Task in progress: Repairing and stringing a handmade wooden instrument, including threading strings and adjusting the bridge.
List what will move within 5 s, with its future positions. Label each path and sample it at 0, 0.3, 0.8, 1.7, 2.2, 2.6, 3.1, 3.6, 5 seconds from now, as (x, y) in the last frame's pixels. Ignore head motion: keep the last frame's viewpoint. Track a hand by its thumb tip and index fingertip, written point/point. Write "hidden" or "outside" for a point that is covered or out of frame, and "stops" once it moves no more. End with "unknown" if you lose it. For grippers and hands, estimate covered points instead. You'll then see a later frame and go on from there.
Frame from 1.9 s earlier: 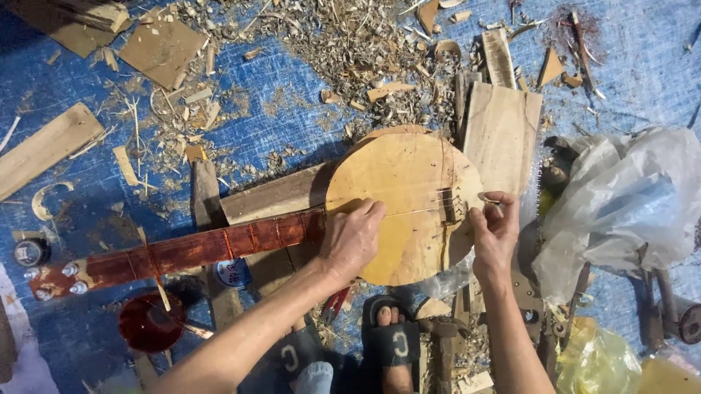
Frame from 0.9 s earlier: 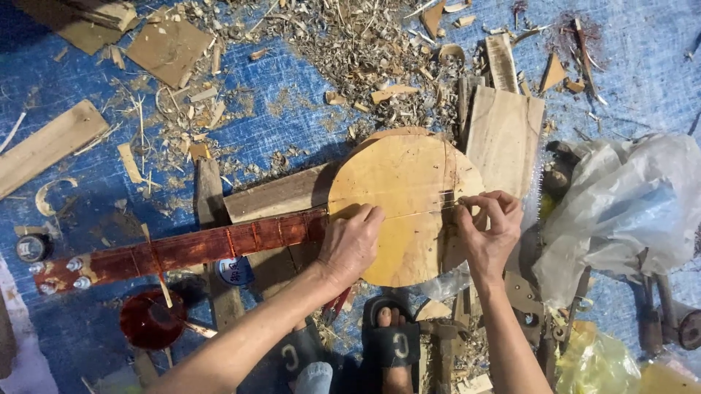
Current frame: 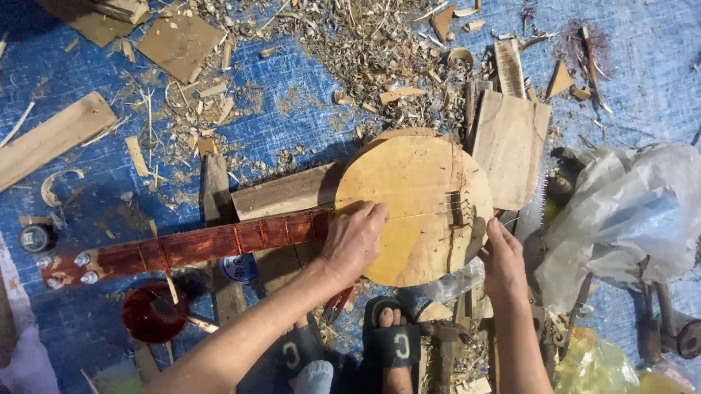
round-bodied wooden lute with red neck: (358, 217) (359, 216) (392, 222) (393, 222) (396, 224) (399, 224) (402, 223) (398, 223) (409, 214)
thin metal instrument string: (407, 217) (407, 218) (383, 221) (370, 224) (376, 225) (369, 225) (375, 226) (355, 235) (326, 234)
left hand: (374, 219)/(382, 223) (379, 222)/(381, 224) (352, 223)/(353, 231) (334, 229)/(334, 231) (341, 234)/(339, 236) (340, 235)/(337, 237) (338, 244)/(340, 249) (282, 254)/(285, 254) (213, 254)/(209, 256)
right hand: (494, 221)/(480, 219) (499, 220)/(493, 226) (534, 220)/(532, 227) (527, 221)/(526, 220) (536, 224)/(530, 225) (540, 226)/(533, 225) (542, 224)/(535, 222) (532, 224)/(532, 221) (542, 221)/(536, 218)

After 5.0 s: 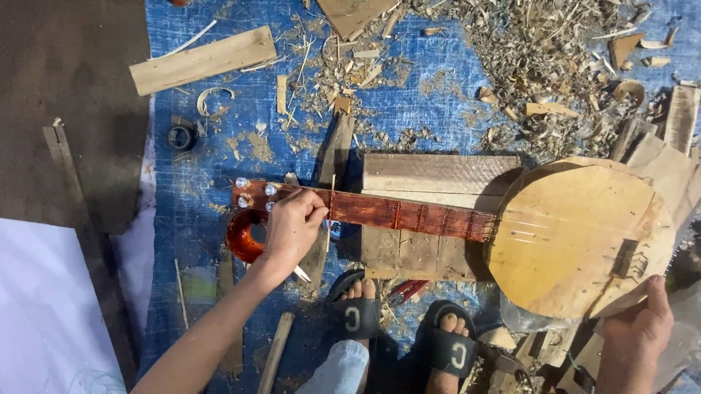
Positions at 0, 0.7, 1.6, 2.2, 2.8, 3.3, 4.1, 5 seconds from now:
round-bodied wooden lute with red neck: (508, 230) (506, 228) (480, 223) (527, 235) (534, 233) (533, 230) (531, 229) (527, 231)
thin metal instrument string: (438, 225) (438, 223) (401, 219) (441, 226) (455, 226) (457, 226) (461, 225) (454, 229)
left hand: (321, 210)/(318, 212) (318, 204)/(319, 208) (307, 202)/(302, 207) (344, 210)/(343, 213) (353, 210)/(351, 214) (356, 216)/(351, 215) (357, 213)/(352, 219) (306, 211)/(299, 216)
right hand: (661, 282)/(651, 276) (654, 282)/(642, 265) (653, 278)/(636, 261) (666, 283)/(656, 278) (661, 291)/(623, 271) (678, 289)/(639, 267) (380, 234)/(364, 214) (377, 234)/(362, 213)

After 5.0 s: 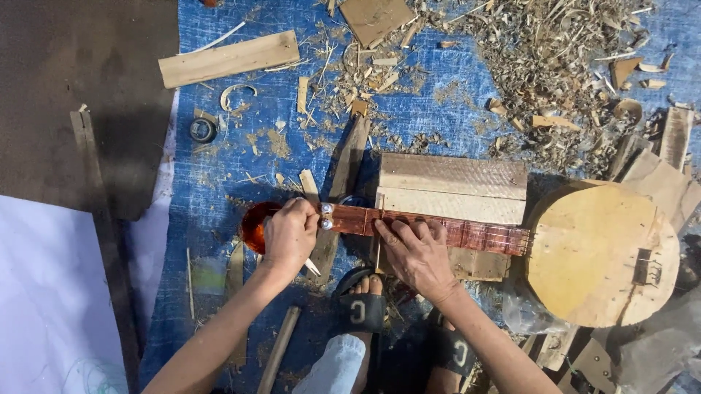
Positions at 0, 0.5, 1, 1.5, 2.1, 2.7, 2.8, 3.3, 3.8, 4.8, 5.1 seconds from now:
left hand: (315, 217)/(309, 222) (314, 217)/(307, 222) (314, 219)/(307, 222) (308, 214)/(302, 218) (292, 216)/(289, 219) (308, 238)/(306, 243) (311, 235)/(308, 240) (318, 236)/(318, 233) (317, 232)/(315, 231) (324, 235)/(322, 232) (330, 233)/(332, 231)

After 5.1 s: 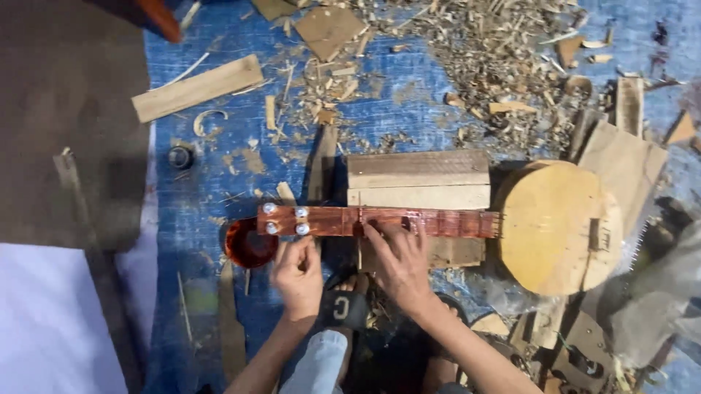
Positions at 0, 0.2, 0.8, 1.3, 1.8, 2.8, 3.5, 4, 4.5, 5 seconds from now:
thin metal instrument string: (444, 229) (442, 229) (445, 229) (449, 221) (449, 219) (449, 214) (444, 215) (443, 219) (447, 221) (443, 230)
left hand: (312, 242)/(313, 240) (308, 242)/(312, 240) (312, 228)/(315, 237) (306, 208)/(309, 210) (277, 166)/(286, 171) (301, 157)/(315, 150) (297, 153)/(293, 158) (256, 168)/(261, 170) (259, 244)/(263, 246) (319, 256)/(324, 256)
right hand: (381, 250)/(366, 224) (371, 253)/(352, 234) (347, 249)/(331, 240) (343, 226)/(332, 206) (321, 218)/(325, 170) (316, 202)/(311, 180) (317, 188)/(306, 175) (312, 194)/(299, 173) (304, 200)/(298, 183) (302, 235)/(297, 206)

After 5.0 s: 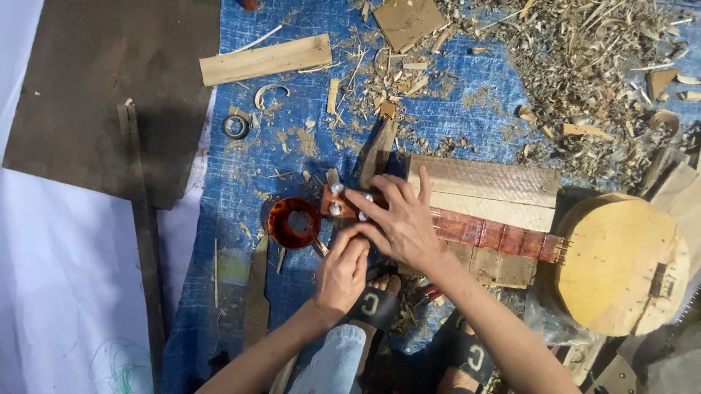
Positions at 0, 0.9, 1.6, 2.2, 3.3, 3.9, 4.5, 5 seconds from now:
round-bodied wooden lute with red neck: (574, 253) (590, 250) stops
red-handled pliers: (429, 294) (429, 294) (429, 294) (429, 294) (431, 291) (405, 259) (435, 289) (425, 287)
thin metal instrument string: (502, 243) (501, 253) (492, 240) (486, 230) (506, 241) stops
left hand: (364, 247)/(368, 248) (374, 287)/(378, 277) (334, 226)/(338, 228) (331, 225)/(331, 220) (342, 220)/(343, 220) stops
right hand: (353, 224)/(351, 194) (365, 254)/(364, 249) (367, 251)/(367, 252) (394, 302)/(392, 299) (440, 302)/(440, 291) (391, 263)/(396, 229) (423, 292)/(418, 291) (423, 288)/(437, 279)

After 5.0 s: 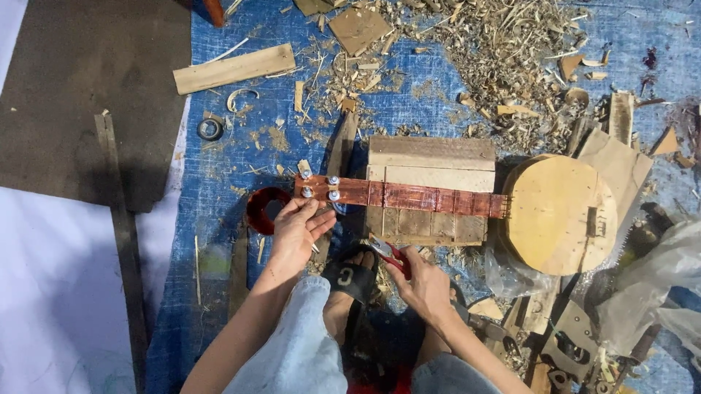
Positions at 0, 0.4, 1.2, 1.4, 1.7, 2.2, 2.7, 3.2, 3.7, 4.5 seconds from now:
red-handled pliers: (391, 256) (381, 248) (393, 265) (395, 265) (389, 261) (476, 285) (416, 265) (390, 257) (493, 327) outside
thin metal instrument string: (459, 208) (460, 208) (460, 208) (459, 207) (459, 205) (459, 207) (460, 208) (458, 205) (458, 210) (444, 211)
left hand: (311, 201)/(314, 200) (316, 206)/(317, 203) (367, 235)/(366, 235) (367, 235)/(367, 235) (368, 235)/(364, 237) (372, 235)/(370, 237) (372, 231)/(371, 231) (375, 228)/(370, 225) (370, 236)/(369, 235) (365, 225)/(364, 224)
right hand: (390, 261)/(403, 255) (377, 254)/(395, 252) (392, 273)/(408, 264) (392, 275)/(409, 266) (386, 267)/(394, 267) (478, 297)/(489, 293) (410, 274)/(412, 268) (383, 262)/(391, 264) (491, 329)/(501, 324) (567, 266)/(554, 238)

